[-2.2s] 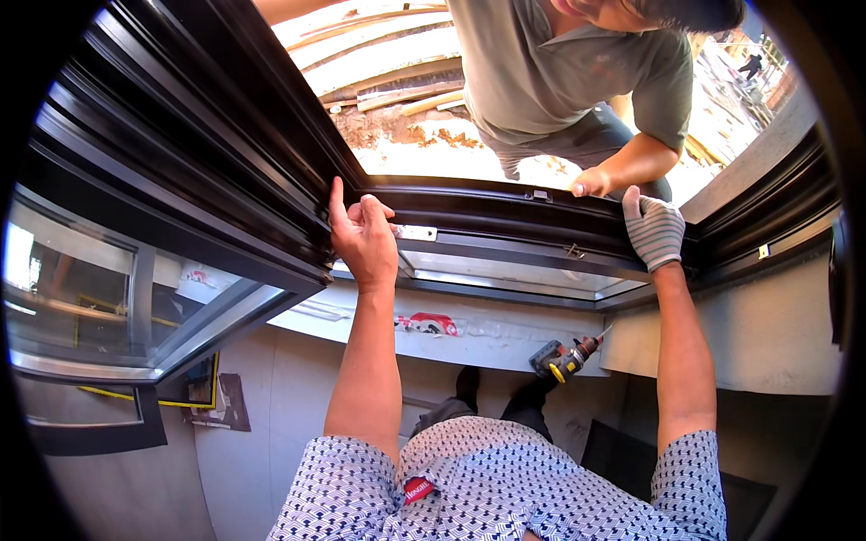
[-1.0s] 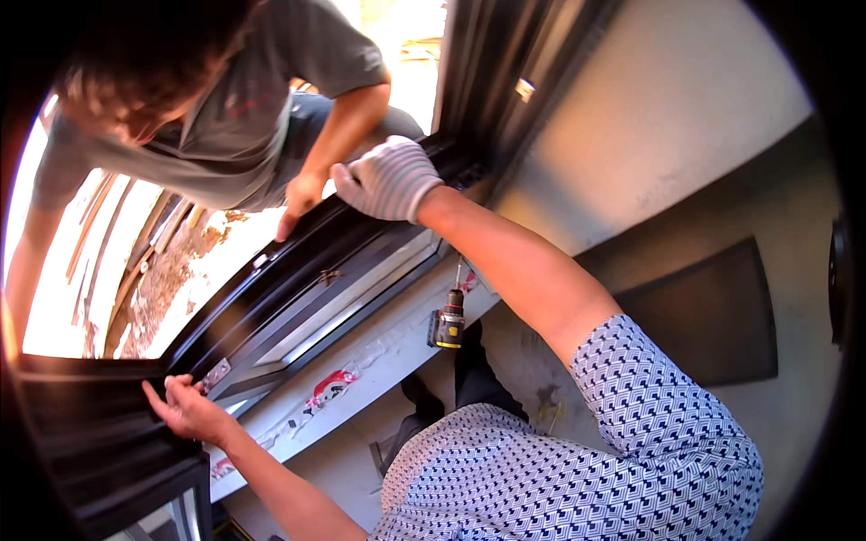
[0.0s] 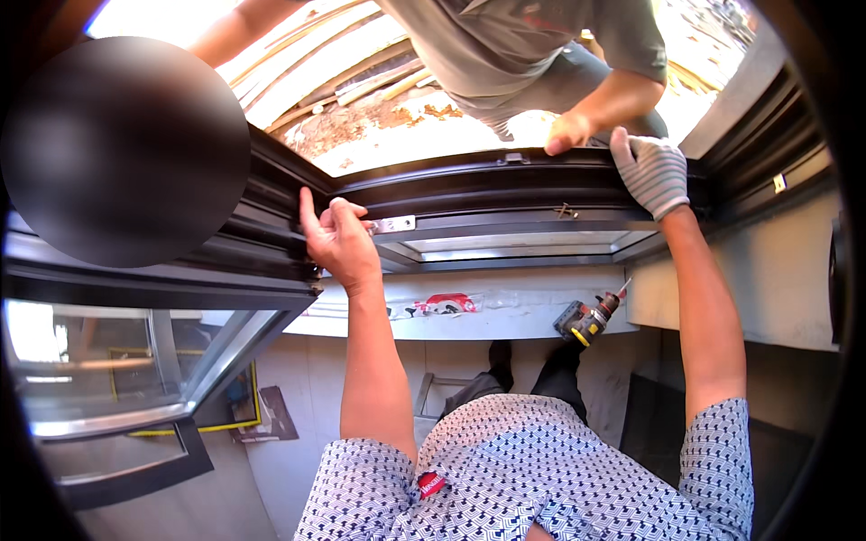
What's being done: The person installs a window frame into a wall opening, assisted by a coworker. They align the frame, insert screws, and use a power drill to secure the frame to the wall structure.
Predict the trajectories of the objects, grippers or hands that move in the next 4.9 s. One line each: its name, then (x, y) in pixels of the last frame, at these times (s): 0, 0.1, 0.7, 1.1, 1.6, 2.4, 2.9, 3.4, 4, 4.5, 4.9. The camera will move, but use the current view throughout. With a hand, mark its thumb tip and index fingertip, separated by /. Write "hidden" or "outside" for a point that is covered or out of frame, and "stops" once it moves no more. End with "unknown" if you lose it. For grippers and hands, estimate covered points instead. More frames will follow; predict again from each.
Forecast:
black metal window frame: (501, 189) (498, 191) (499, 191) (500, 190) (501, 192) (501, 190) (511, 191) (528, 188) stops
left hand: (339, 200)/(307, 188) (341, 203)/(310, 190) (341, 202)/(309, 189) (339, 203)/(308, 189) (324, 121)/(309, 129) (280, 163)/(286, 170) (319, 153)/(297, 166) (475, 157)/(452, 162) (468, 146)/(442, 152) (464, 141)/(441, 152) (457, 140)/(433, 149)
right hand: (614, 130)/(628, 156) (613, 129)/(627, 155) (618, 130)/(634, 157) (619, 132)/(636, 162) (615, 131)/(627, 159) (610, 133)/(621, 161) (610, 133)/(620, 162) (601, 136)/(612, 169) stops

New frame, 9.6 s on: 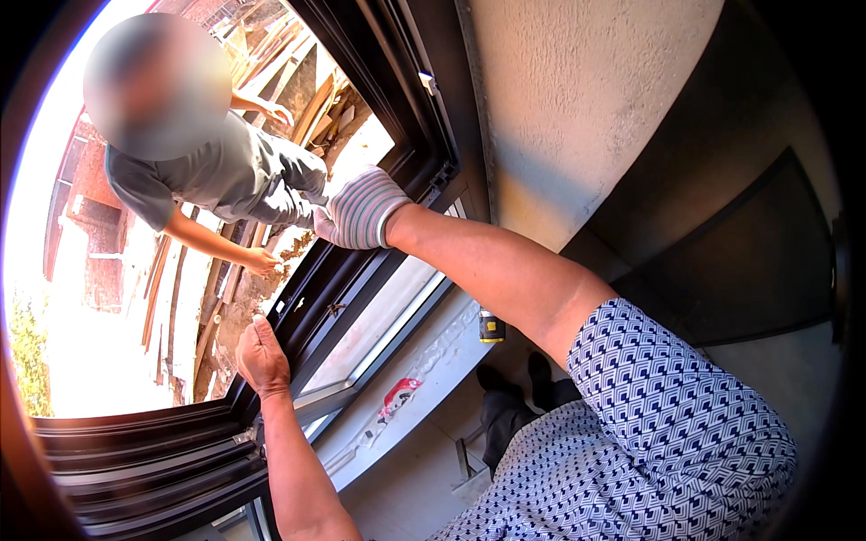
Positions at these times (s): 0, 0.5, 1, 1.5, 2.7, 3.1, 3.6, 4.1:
left hand: (258, 315)/(266, 336) (259, 315)/(267, 335) (261, 317)/(268, 335) (266, 315)/(272, 329) (268, 307)/(277, 324) stops
right hand: (318, 216)/(355, 224) (319, 215)/(355, 223) (325, 217)/(351, 221) (326, 213)/(358, 217) (331, 201)/(364, 200) stops

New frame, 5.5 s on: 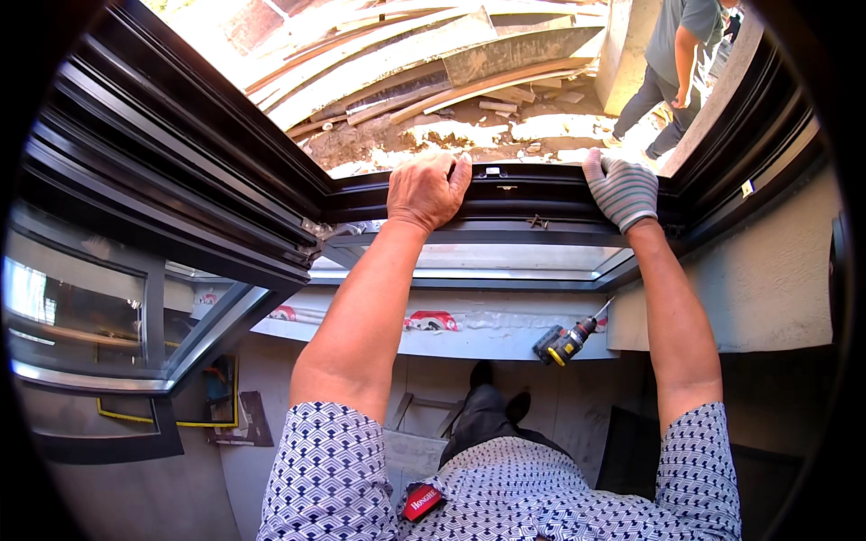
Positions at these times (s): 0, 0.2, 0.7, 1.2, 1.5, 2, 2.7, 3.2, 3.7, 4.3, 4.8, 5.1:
black metal window frame: (495, 196) (503, 196) (503, 197) (504, 198) (504, 197) (507, 199) (507, 202) (510, 203) (521, 206) (523, 206) (498, 217) (487, 224)
left hand: (471, 160)/(452, 176) (469, 162)/(450, 176) (459, 161)/(441, 172) (456, 159)/(437, 174) (455, 160)/(436, 175) (455, 162)/(436, 178) (459, 162)/(437, 179) (469, 162)/(442, 180) (554, 180)/(526, 175) (576, 182)/(563, 183) (593, 194)/(567, 196) (599, 198)/(575, 196)
right hand: (591, 150)/(602, 171) (590, 151)/(600, 175) (587, 151)/(594, 177) (584, 153)/(592, 180) (584, 153)/(591, 179) (584, 157)/(593, 182) (585, 154)/(592, 188) (585, 155)/(593, 192) (581, 154)/(592, 187) (585, 158)/(592, 191) (608, 162)/(617, 188) (611, 160)/(626, 191)

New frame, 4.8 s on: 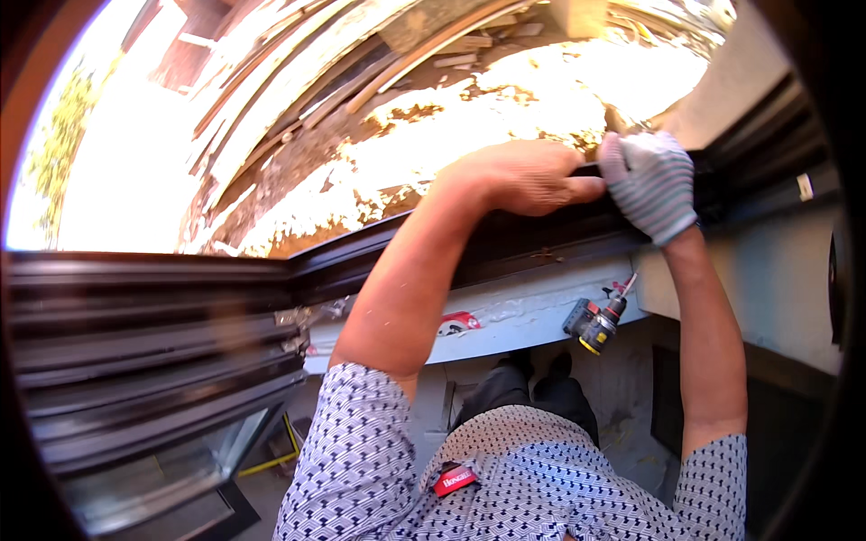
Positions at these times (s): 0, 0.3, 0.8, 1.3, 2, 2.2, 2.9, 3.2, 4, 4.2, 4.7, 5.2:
black metal window frame: (487, 243) (476, 243) (476, 237) (477, 236) (478, 237) (484, 237) (497, 229) (497, 229) (490, 242) (509, 246) (511, 238) (513, 233)
left hand: (600, 190)/(564, 188) (609, 195)/(574, 186) (614, 196)/(585, 180) (617, 193)/(587, 180) (617, 194)/(588, 181) (618, 193)/(593, 181) (627, 188)/(610, 176) (628, 189)/(612, 177) (605, 190)/(577, 188) (596, 192)/(562, 190) (582, 190)/(569, 179) (578, 188)/(566, 175)
right hand: (609, 138)/(626, 167) (612, 133)/(636, 165) (622, 130)/(644, 158) (624, 130)/(644, 158) (625, 129)/(647, 161) (628, 131)/(651, 162) (642, 126)/(660, 157) (642, 127)/(655, 156) (608, 142)/(622, 162) (606, 144)/(626, 173) (585, 146)/(597, 171) (583, 146)/(599, 175)

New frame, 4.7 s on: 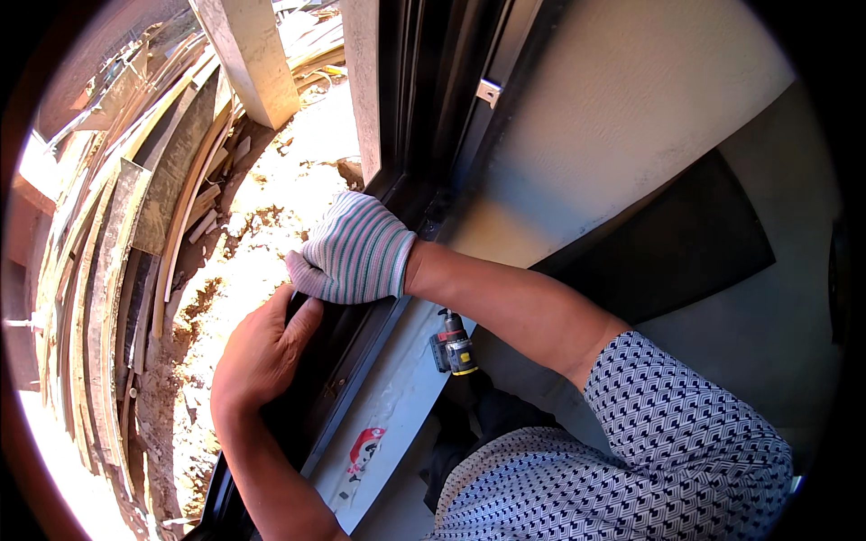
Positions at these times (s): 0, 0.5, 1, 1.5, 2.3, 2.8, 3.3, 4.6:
right hand: (294, 262)/(325, 264) (293, 262)/(329, 267) (283, 265)/(318, 269) (278, 267)/(321, 273) (287, 273)/(298, 266) (284, 264)/(307, 266) (286, 259)/(313, 260) (285, 257)/(309, 258)

